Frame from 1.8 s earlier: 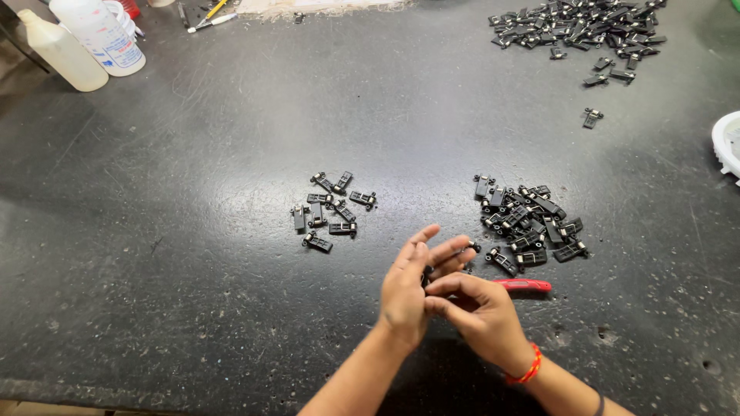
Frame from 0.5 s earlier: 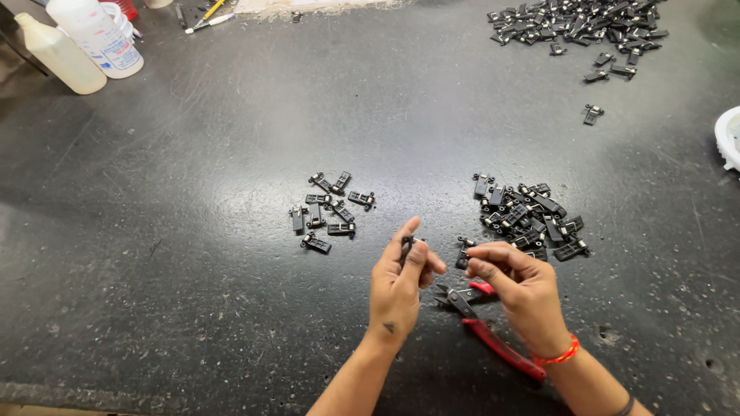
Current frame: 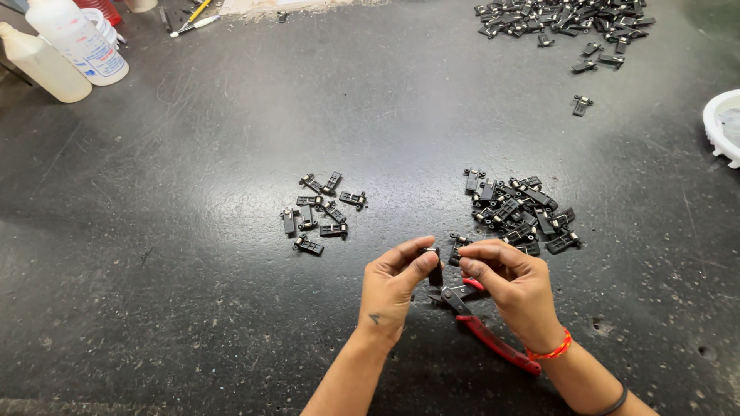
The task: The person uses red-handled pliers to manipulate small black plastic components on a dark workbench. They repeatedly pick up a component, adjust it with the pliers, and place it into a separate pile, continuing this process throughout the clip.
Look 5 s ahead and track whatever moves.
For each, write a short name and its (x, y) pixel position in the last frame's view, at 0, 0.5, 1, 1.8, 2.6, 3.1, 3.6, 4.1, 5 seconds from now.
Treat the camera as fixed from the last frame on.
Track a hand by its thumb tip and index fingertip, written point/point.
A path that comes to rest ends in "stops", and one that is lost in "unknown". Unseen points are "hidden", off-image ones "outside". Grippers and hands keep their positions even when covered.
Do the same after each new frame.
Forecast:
red-handled pliers: (479, 315) (479, 315) (479, 315) (479, 315) (479, 315) (458, 303) (451, 282) (454, 282) (480, 308)
black plastic spring clip: (435, 266) (446, 276) (400, 236) (326, 216) stops
black plastic spring clip: (458, 248) (458, 248) (458, 248) (440, 260) (416, 275) (378, 260) (393, 273) (395, 274) (436, 278)
left hand: (432, 258)/(432, 239) (444, 271)/(445, 253) (406, 237)/(406, 229) (435, 253)/(439, 239) (442, 269)/(444, 256) (399, 244)/(402, 237) (423, 265)/(426, 257) (427, 267)/(428, 258) (432, 268)/(440, 269)
right hand: (469, 265)/(463, 254) (472, 271)/(467, 263) (484, 245)/(475, 233) (462, 260)/(458, 262) (457, 269)/(440, 270) (482, 320)/(467, 272) (461, 302)/(442, 246) (449, 301)/(440, 245) (456, 279)/(451, 262)

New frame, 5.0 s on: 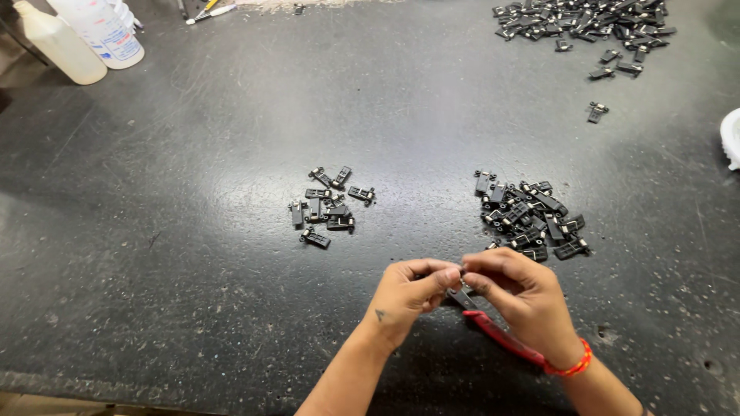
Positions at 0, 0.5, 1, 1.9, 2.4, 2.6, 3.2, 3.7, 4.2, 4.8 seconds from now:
red-handled pliers: (484, 318) (484, 318) (484, 318) (484, 318) (484, 318) (484, 318) (484, 318) (484, 318) (484, 318) (482, 299)
black plastic spring clip: (451, 281) (432, 279) (452, 268) (430, 243) (310, 210) stops
black plastic spring clip: (505, 256) (505, 256) (505, 256) (505, 256) (505, 256) (508, 255) (463, 289) (449, 269) (421, 272) (401, 263)
left hand: (449, 270)/(456, 271) (417, 244)/(439, 231) (448, 264)/(446, 246) (429, 250)/(428, 235) (507, 257)/(484, 236) (510, 266)/(494, 241) (447, 278)/(448, 267) (437, 244)/(441, 243) (447, 265)/(452, 253) (429, 248)/(432, 239)
right hand: (472, 283)/(467, 265) (458, 291)/(453, 281) (481, 275)/(474, 264) (507, 256)/(499, 248) (539, 230)/(535, 220) (527, 233)/(523, 225) (469, 277)/(455, 278) (451, 284)/(449, 281) (464, 278)/(449, 267) (490, 312)/(477, 267)

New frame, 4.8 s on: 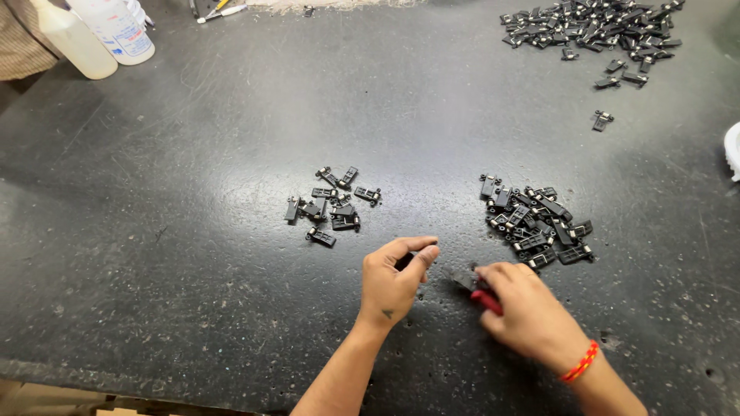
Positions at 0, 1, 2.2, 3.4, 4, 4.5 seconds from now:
black plastic spring clip: (405, 261) (410, 267) (445, 273) (465, 267) (332, 202) (332, 202)
black plastic spring clip: (541, 259) (541, 259) (541, 259) (541, 259) (541, 259) (462, 251)
left hand: (431, 248)/(433, 239) (438, 258)/(443, 251) (444, 252)/(453, 243) (462, 276)/(463, 259) (384, 223)/(375, 206) (440, 251)/(442, 236)
right hand: (489, 312)/(477, 268) (459, 292)/(459, 263) (463, 280)/(458, 269) (484, 277)/(503, 277) (538, 251)/(548, 226) (478, 254)/(483, 241)

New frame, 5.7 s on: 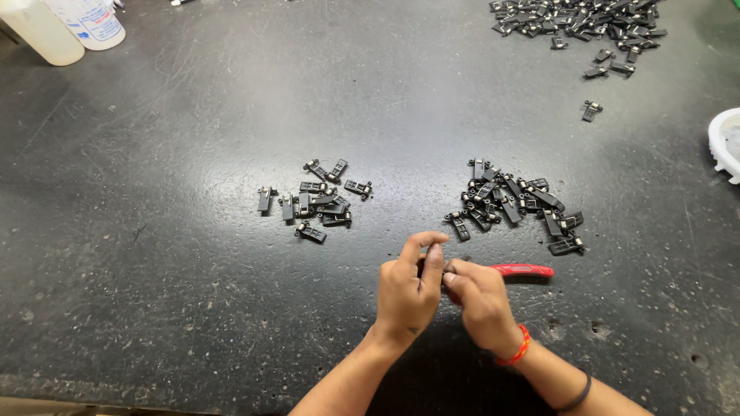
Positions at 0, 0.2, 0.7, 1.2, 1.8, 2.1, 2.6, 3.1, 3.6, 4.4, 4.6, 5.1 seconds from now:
red-handled pliers: (491, 287) (491, 287) (491, 287) (497, 263) (472, 282) (471, 283) (491, 260) (496, 269) stops
black plastic spring clip: (439, 266) (382, 244) (399, 257) (401, 260) (405, 266) (402, 267) (438, 251) (375, 256) (402, 259) (458, 265) (461, 266) (346, 194)
left hand: (427, 239)/(433, 230) (404, 228)/(413, 221) (425, 240)/(433, 233) (430, 243)/(433, 234) (435, 252)/(437, 247) (432, 254)/(434, 250) (437, 247)/(445, 245) (385, 228)/(383, 213) (423, 242)/(420, 232) (454, 263)/(454, 244) (459, 267)/(460, 248) (353, 206)/(348, 188)
right hand: (454, 275)/(459, 292) (484, 263)/(482, 286) (475, 313)/(469, 258) (492, 287)/(477, 239) (459, 295)/(454, 240) (466, 292)/(456, 252) (474, 277)/(475, 242) (457, 249)/(460, 241) (465, 269)/(462, 259) (476, 264)/(474, 258) (480, 266)/(474, 260) (478, 220)/(482, 208)

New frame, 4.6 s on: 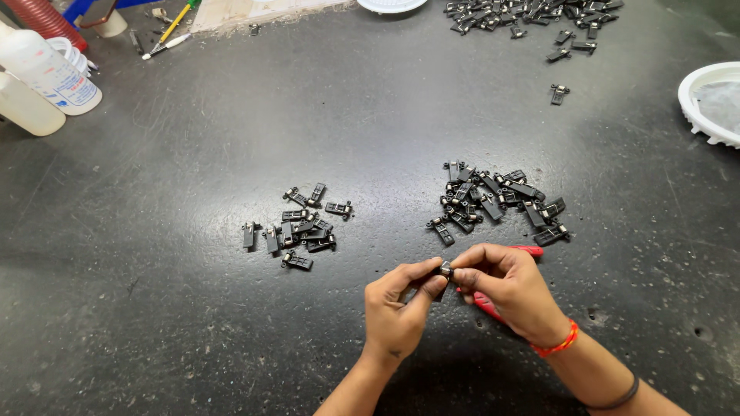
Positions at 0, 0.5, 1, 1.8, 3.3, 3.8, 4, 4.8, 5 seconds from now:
red-handled pliers: (488, 283) (488, 283) (488, 283) (488, 283) (442, 283) (445, 282) (463, 272) (474, 282) (474, 282)
black plastic spring clip: (443, 278) (327, 222) stops
black plastic spring clip: (442, 231) (442, 231) (414, 256) (413, 267) (382, 273) (384, 275) (379, 270) (382, 274) (407, 280)
left hand: (441, 280)/(439, 261) (330, 235)/(322, 218) (399, 251)/(406, 246) (399, 254)/(411, 252) (403, 261)/(407, 253) (404, 263)/(404, 255) (402, 258)/(406, 249) (365, 250)/(370, 229) (380, 252)/(404, 241)
right hand: (464, 274)/(457, 269) (455, 228)/(457, 216) (422, 272)/(419, 259) (457, 268)/(443, 281) (444, 295)/(421, 245) (447, 290)/(430, 261) (450, 288)/(446, 243) (431, 270)/(427, 258) (413, 297)/(412, 281)

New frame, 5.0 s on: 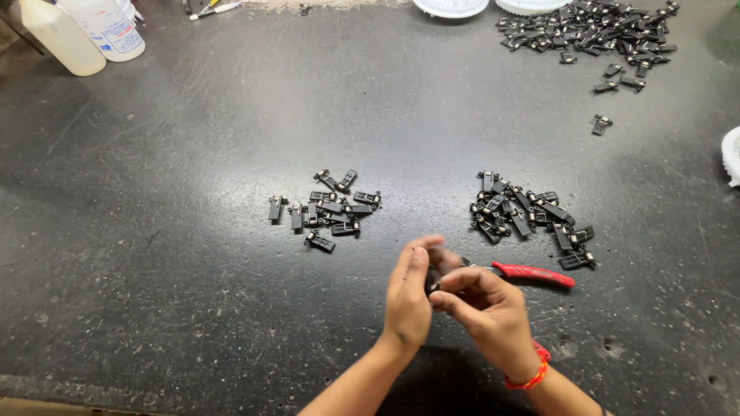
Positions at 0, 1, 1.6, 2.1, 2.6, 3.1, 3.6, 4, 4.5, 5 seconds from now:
red-handled pliers: (511, 289) (511, 289) (511, 289) (511, 289) (511, 289) (511, 289) (495, 291) (484, 293) (473, 290) (475, 288)
black plastic spring clip: (432, 282) (466, 270) (389, 246) (331, 228) stops
black plastic spring clip: (488, 231) (488, 231) (488, 231) (454, 252) (431, 270) (404, 260) (413, 272) (400, 268) (410, 265) (409, 266)
left hand: (420, 248)/(443, 242) (462, 274)/(461, 256) (395, 226)/(384, 208) (458, 267)/(446, 235) (451, 271)/(441, 267) (414, 246)/(419, 245) (437, 262)/(440, 253) (427, 257)/(428, 247) (435, 253)/(443, 249) (436, 254)/(444, 251)
right hand: (442, 298)/(443, 282) (486, 273)/(482, 266) (491, 231)/(508, 209) (478, 256)/(474, 245) (461, 284)/(457, 280) (474, 277)/(466, 280) (477, 283)/(471, 267) (498, 305)/(488, 269) (460, 304)/(456, 250) (460, 301)/(461, 251)

